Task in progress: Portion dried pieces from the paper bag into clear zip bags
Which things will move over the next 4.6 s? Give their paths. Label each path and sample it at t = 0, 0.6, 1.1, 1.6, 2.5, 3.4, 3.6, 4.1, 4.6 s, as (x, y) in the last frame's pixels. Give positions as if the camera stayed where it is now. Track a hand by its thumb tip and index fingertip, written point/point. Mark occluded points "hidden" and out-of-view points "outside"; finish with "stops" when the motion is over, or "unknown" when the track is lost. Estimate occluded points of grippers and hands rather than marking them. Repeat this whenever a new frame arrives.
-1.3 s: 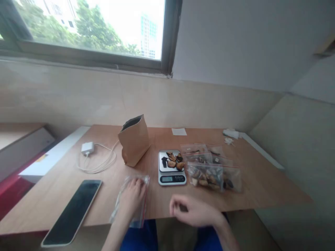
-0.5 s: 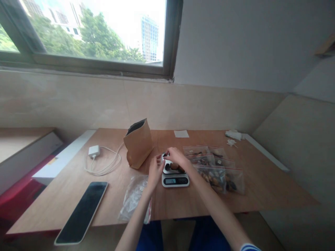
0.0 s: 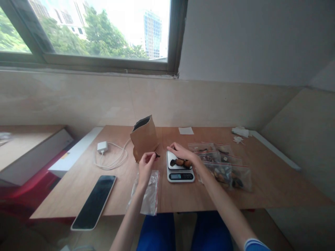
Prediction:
clear zip bag with red seal: (147, 193) (147, 193) (147, 193) (148, 190) (160, 178) (162, 169) (160, 168) (157, 165) (161, 164)
small dark dried piece: (158, 155) (137, 117) hidden hidden hidden hidden hidden hidden hidden
left hand: (156, 153)/(155, 154) (136, 116)/(135, 117) (138, 122)/(140, 121) (160, 174)/(161, 168) (159, 172)/(166, 160) (149, 164)/(151, 160) (149, 162)/(152, 158) (147, 164)/(149, 163) (152, 164)/(153, 163)
right hand: (168, 147)/(169, 149) (193, 171)/(187, 173) (199, 187)/(195, 188) (197, 187)/(194, 188) (162, 177)/(160, 177) (182, 167)/(180, 171) (193, 162)/(190, 160) (185, 164)/(183, 154) (186, 161)/(182, 158)

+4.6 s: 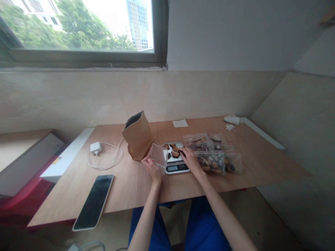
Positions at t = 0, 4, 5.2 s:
clear zip bag with red seal: (156, 158) (157, 157) (158, 169)
portion of brown dried pieces: (174, 151) (157, 156) (159, 173)
left hand: (147, 159)/(149, 158) (147, 158)/(147, 157) (148, 167)/(150, 161)
right hand: (181, 153)/(177, 150) (172, 147)/(169, 145) (166, 168)/(161, 168)

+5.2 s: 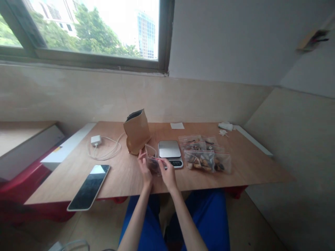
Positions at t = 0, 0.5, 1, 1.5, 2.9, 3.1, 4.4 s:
clear zip bag with red seal: (153, 162) (162, 170) (163, 165) (164, 167) (166, 170) stops
portion of brown dried pieces: (153, 166) (162, 173) (164, 168) (164, 169) (167, 173) stops
left hand: (144, 159)/(146, 155) (151, 160)/(151, 161) (150, 162)/(151, 164) (151, 163)/(151, 168) (153, 160)/(155, 161) (152, 160)/(155, 161) (154, 163)/(155, 163)
right hand: (160, 160)/(155, 161) (174, 163)/(171, 163) (173, 156)/(172, 160) (174, 158)/(173, 162) (183, 160)/(177, 162) stops

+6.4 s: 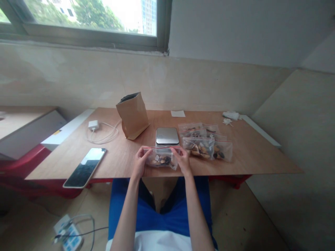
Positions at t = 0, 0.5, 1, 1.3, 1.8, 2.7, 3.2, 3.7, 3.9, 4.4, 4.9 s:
left hand: (151, 150)/(150, 150) (153, 151)/(154, 150) stops
right hand: (172, 149)/(170, 149) (171, 149)/(170, 150) (169, 150)/(168, 150) (169, 150)/(170, 152) (169, 150)/(169, 152) (165, 151)/(164, 151) (162, 151)/(162, 152) (163, 151)/(163, 152) (163, 151)/(163, 153) (161, 151)/(160, 150) (158, 151)/(157, 153)

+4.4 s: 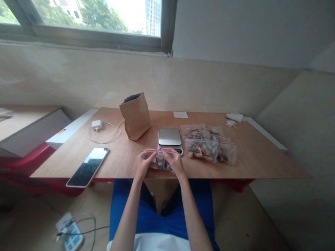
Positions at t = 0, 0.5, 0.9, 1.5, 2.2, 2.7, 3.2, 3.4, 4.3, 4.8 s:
clear zip bag with red seal: (160, 160) (159, 161) (158, 161) (159, 161) (159, 160) (161, 159) (194, 159) (203, 161) stops
portion of brown dried pieces: (160, 163) (159, 163) (158, 163) (159, 163) (160, 162) (162, 162) (195, 163) (203, 165) (200, 164) hidden
left hand: (157, 152)/(158, 153) (157, 152)/(158, 153) (157, 152)/(158, 153) (159, 152)/(159, 152) (147, 146)/(155, 154) (139, 146)/(156, 145) (140, 148)/(146, 151) stops
right hand: (163, 152)/(162, 151) (160, 152)/(160, 154) (160, 152)/(160, 154) (161, 151)/(160, 154) (168, 148)/(163, 155) (175, 145)/(169, 152) (206, 143)/(201, 150) (216, 145)/(214, 149) (211, 147)/(210, 148) (190, 152)/(192, 144)

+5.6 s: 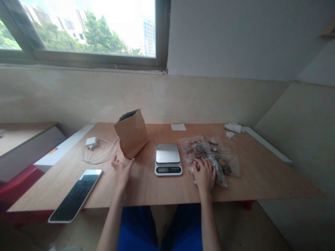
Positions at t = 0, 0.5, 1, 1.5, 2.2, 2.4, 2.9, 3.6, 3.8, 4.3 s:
brown paper bag: (131, 135) (136, 135) (137, 135) stops
clear zip bag with red seal: (207, 174) (207, 173) (208, 174) (208, 173) (209, 174) (211, 174) (212, 177) (212, 179) (183, 166) (154, 172)
portion of brown dried pieces: hidden hidden hidden hidden hidden hidden (210, 184) (210, 186) (181, 176) hidden
left hand: (134, 158)/(118, 154) (135, 152)/(126, 140) unknown
right hand: (196, 163)/(195, 160) (196, 162)/(195, 160) (196, 163)/(195, 160) (196, 164)/(195, 160) (204, 164)/(212, 156) (208, 165)/(217, 159) (211, 163)/(218, 167) (214, 168)/(213, 171) (185, 161)/(184, 168) (157, 172)/(154, 176)

